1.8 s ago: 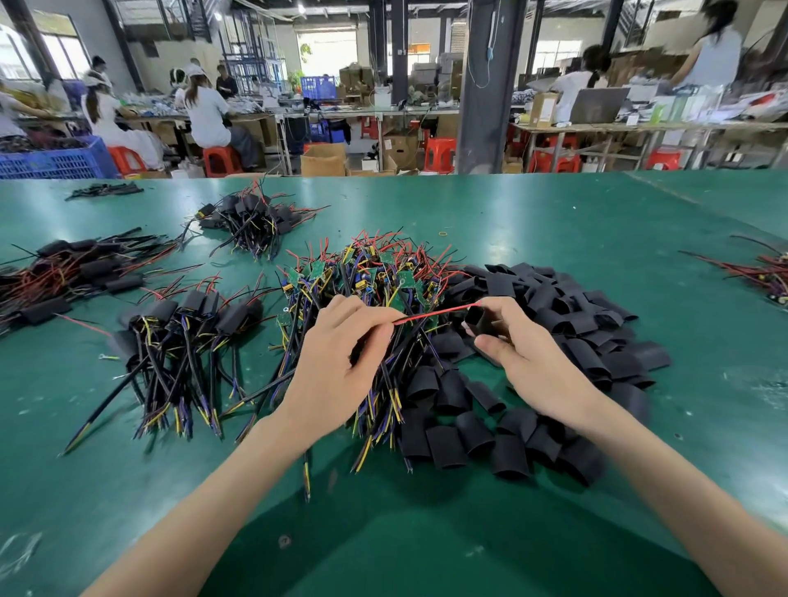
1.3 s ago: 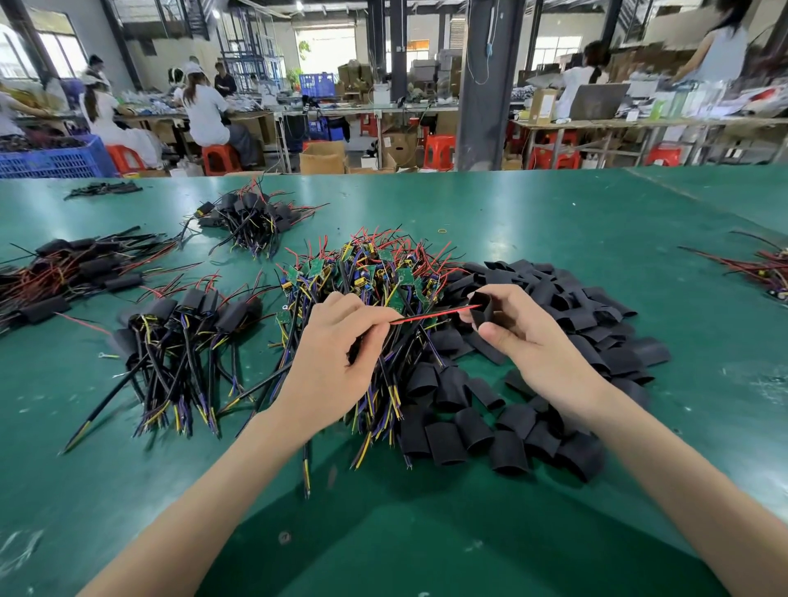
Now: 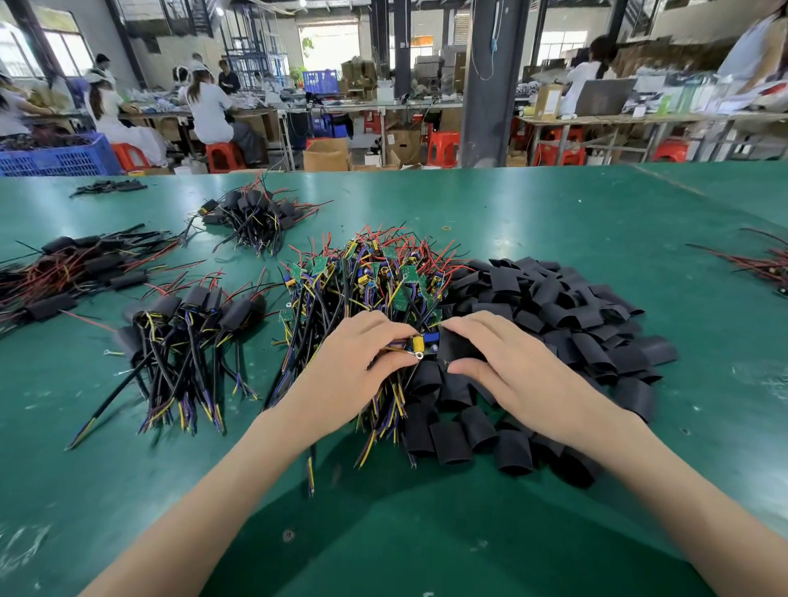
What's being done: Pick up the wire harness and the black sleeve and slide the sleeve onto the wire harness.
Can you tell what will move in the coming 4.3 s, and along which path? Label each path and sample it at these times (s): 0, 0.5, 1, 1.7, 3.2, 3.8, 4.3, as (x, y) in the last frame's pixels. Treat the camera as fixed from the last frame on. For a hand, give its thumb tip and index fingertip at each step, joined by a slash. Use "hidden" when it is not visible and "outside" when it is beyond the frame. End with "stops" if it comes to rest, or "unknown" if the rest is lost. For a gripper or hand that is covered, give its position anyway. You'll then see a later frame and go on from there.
black sleeve: (456, 347) (455, 352) (451, 354) (446, 360) hidden hidden hidden
wire harness with circuit board: hidden hidden hidden hidden hidden (354, 238) (388, 197)
left hand: (413, 352)/(414, 330) (413, 357)/(415, 336) (415, 357)/(421, 334) (419, 361)/(434, 324) (220, 299)/(204, 285) (345, 232)/(341, 242) (374, 208)/(376, 201)
right hand: (447, 364)/(441, 319) (445, 367)/(435, 327) (441, 367)/(428, 331) (441, 375)/(428, 340) (502, 351)/(510, 319) (495, 350)/(505, 326) (482, 348)/(484, 320)

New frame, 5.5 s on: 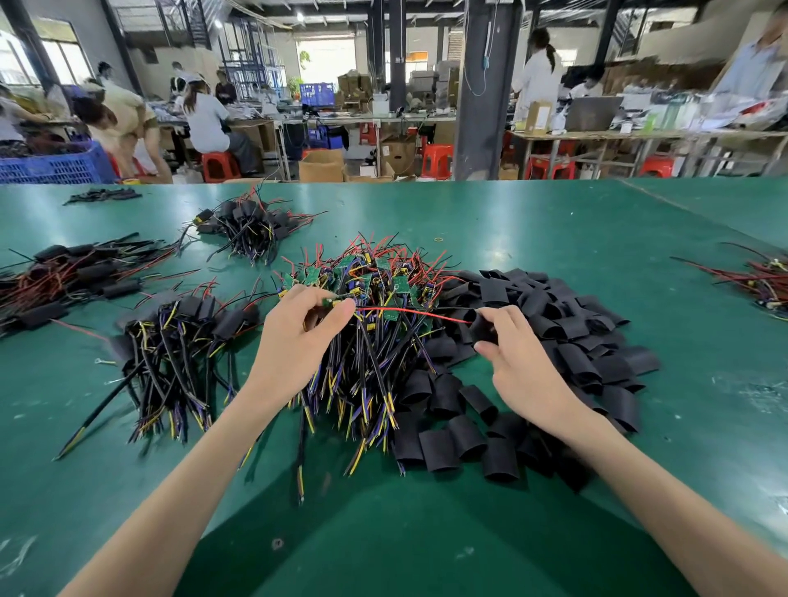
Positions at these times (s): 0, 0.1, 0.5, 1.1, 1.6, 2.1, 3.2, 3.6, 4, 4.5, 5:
wire harness with circuit board: (343, 304) (343, 304) (352, 306) (360, 309) (407, 335) (406, 347) (232, 240) (193, 299) hidden hidden hidden
black sleeve: (481, 326) (485, 325) (486, 323) (489, 322) (436, 344) (435, 349) (252, 234) (200, 300) hidden hidden hidden
wire harness with circuit board: hidden hidden hidden hidden hidden hidden hidden hidden hidden (360, 270) (355, 171)
left hand: (350, 302)/(349, 311) (350, 302)/(348, 312) (357, 312)/(355, 304) (362, 313)/(364, 293) (392, 338)/(398, 319) (390, 336)/(397, 340) (218, 256)/(222, 229) (199, 328)/(189, 312) (375, 300)/(347, 287) (364, 275)/(366, 263) (361, 163)/(374, 186)
right hand: (482, 346)/(474, 315) (481, 341)/(476, 311) (479, 339)/(474, 309) (484, 338)/(479, 306) (458, 372)/(438, 327) (454, 381)/(423, 335) (471, 333)/(479, 287) (496, 348)/(506, 320) (498, 360)/(506, 340) (498, 361)/(506, 337) (501, 367)/(516, 357)

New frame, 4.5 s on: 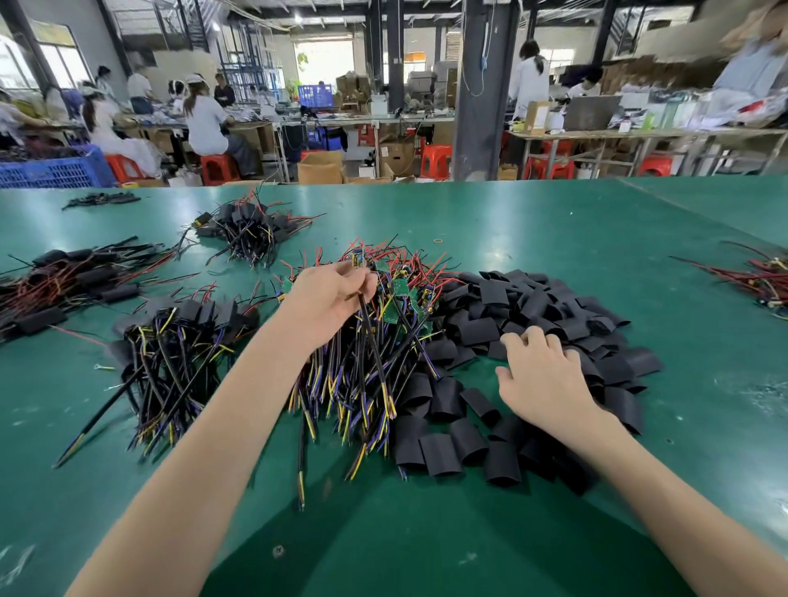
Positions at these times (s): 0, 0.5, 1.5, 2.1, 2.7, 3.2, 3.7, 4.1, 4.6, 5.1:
wire harness with circuit board: (359, 273) (353, 175) (362, 334) (366, 340) (370, 341) (402, 349) (407, 347) (419, 362) (415, 364) (409, 357)
black sleeve: hidden (542, 330) (492, 327) (487, 328) (484, 329) (456, 351) (442, 356) (438, 363) (430, 365) (424, 369)
left hand: (364, 279)/(366, 266) (359, 168)/(373, 190) (364, 344)/(367, 329) (369, 354)/(371, 335) (371, 357)/(376, 335) (400, 356)/(413, 327) (406, 344)/(405, 340) (411, 359)/(411, 353) (405, 368)/(409, 329) (417, 371)/(414, 337)
right hand: (499, 364)/(506, 340) (502, 370)/(517, 359) (484, 340)/(486, 313) (478, 340)/(481, 298) (478, 349)/(470, 298) (452, 371)/(437, 318) (439, 374)/(427, 329) (436, 381)/(447, 376) (433, 380)/(443, 380) (433, 390)/(437, 391)

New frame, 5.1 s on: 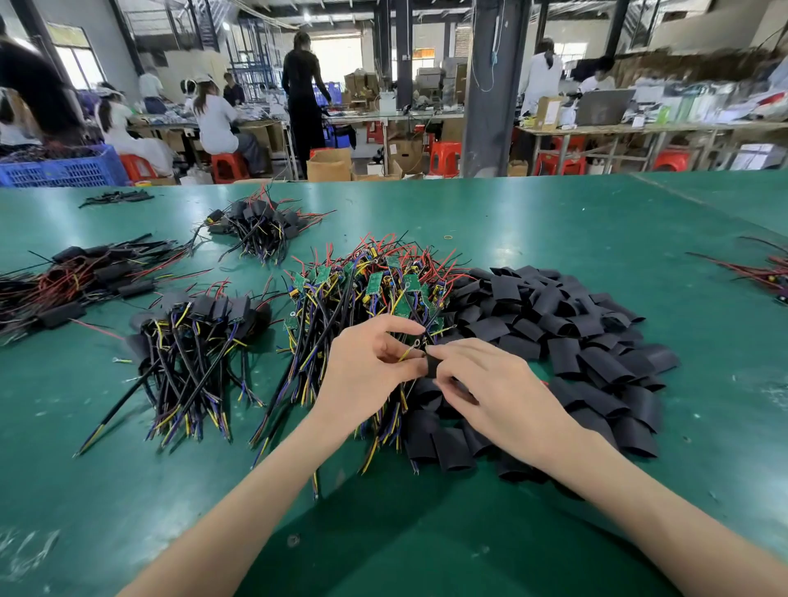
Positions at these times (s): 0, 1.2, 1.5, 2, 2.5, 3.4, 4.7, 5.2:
wire harness with circuit board: (421, 351) (368, 302) (179, 283) hidden hidden hidden hidden hidden
black sleeve: (436, 363) (385, 298) (175, 265) hidden hidden hidden hidden hidden
wire harness with circuit board: hidden hidden hidden (321, 291) (387, 224) (384, 295) (424, 324) (450, 334)
black sleeve: hidden hidden hidden hidden (557, 323) (516, 334) (487, 335) (482, 334)
left hand: (429, 365)/(425, 331) (359, 301)/(362, 291) (188, 316)/(180, 287) (324, 281)/(323, 274) (351, 251)/(356, 246) (373, 285)/(373, 295) (419, 320)/(423, 321) (439, 334)/(445, 330)
right hand: (445, 385)/(449, 385) (464, 352)/(482, 290) (504, 337)/(530, 287) (523, 344)/(522, 312) (531, 331)/(537, 323) (492, 348)/(501, 316) (473, 352)/(473, 319) (457, 350)/(466, 315)

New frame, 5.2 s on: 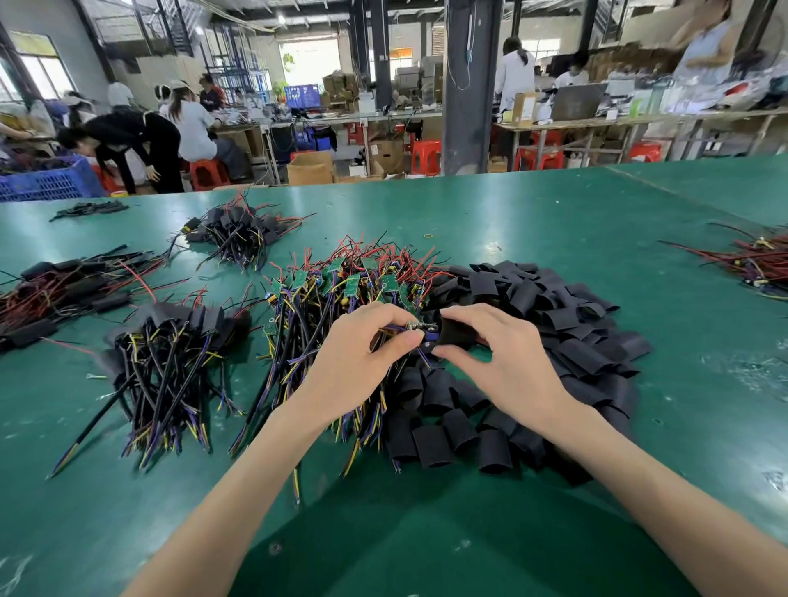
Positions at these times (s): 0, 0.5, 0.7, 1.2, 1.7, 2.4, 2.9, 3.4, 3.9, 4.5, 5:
wire harness with circuit board: (426, 332) (424, 328) (423, 333) (418, 339) (418, 342) (330, 267) (163, 302) hidden hidden hidden hidden
black sleeve: (458, 331) (451, 331) (449, 334) (440, 343) (439, 345) (344, 256) (164, 299) hidden hidden hidden hidden
wire harness with circuit board: hidden hidden hidden hidden hidden hidden hidden (341, 283) (338, 232) (355, 281) (359, 279)
black sleeve: hidden hidden hidden hidden hidden hidden hidden hidden (500, 332) (487, 321) (474, 321)
left hand: (415, 333)/(421, 329) (413, 324)/(419, 322) (411, 330)/(416, 325) (419, 338)/(409, 336) (416, 344)/(421, 341) (327, 271)/(322, 265) (192, 342)/(167, 330) (332, 288)/(333, 273) (318, 264)/(332, 239) (348, 269)/(346, 281) (350, 268)/(352, 282)
right hand: (434, 348)/(442, 313) (438, 346)/(438, 314) (433, 351)/(436, 318) (431, 361)/(430, 326) (433, 360)/(424, 324) (454, 336)/(470, 271) (511, 334)/(526, 308) (499, 336)/(506, 315) (494, 332)/(498, 329) (483, 336)/(478, 312) (467, 339)/(466, 311)

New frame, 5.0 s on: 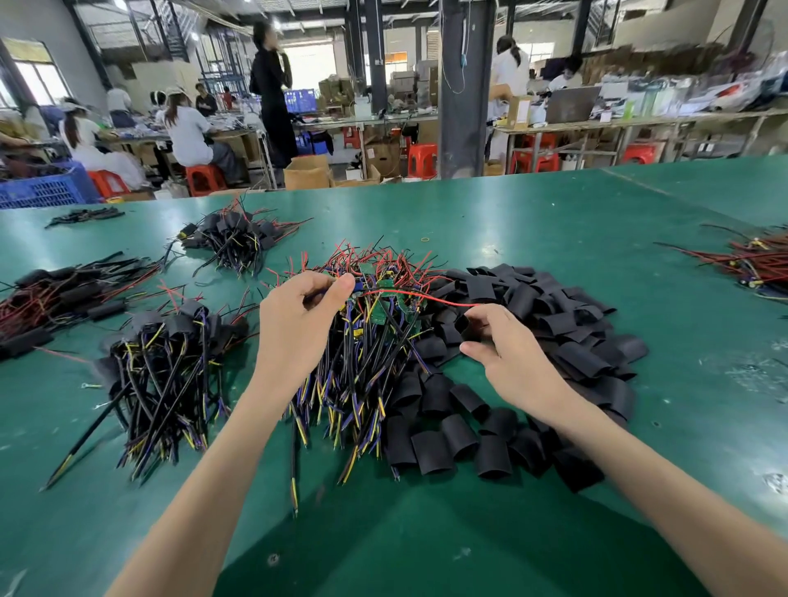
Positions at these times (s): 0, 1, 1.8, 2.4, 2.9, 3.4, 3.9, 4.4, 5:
wire harness with circuit board: (356, 284) (350, 292) (412, 334) (414, 339) (416, 339) (415, 336) (418, 342) stops
black sleeve: (472, 325) (480, 311) (438, 340) (439, 342) (441, 347) (439, 345) (439, 348) (441, 346) (440, 356)
left hand: (346, 274)/(348, 288) (344, 283)/(341, 290) (417, 320)/(408, 334) (413, 319)/(403, 349) (409, 315)/(404, 344) (409, 314)/(404, 347) (417, 321)/(411, 347) (400, 332)/(407, 335) (419, 347)/(421, 348)
right hand: (465, 343)/(463, 315) (472, 325)/(469, 297) (434, 357)/(430, 325) (437, 358)/(431, 327) (433, 361)/(430, 330) (437, 364)/(428, 330) (432, 367)/(427, 333) (434, 361)/(429, 330) (433, 372)/(422, 340)

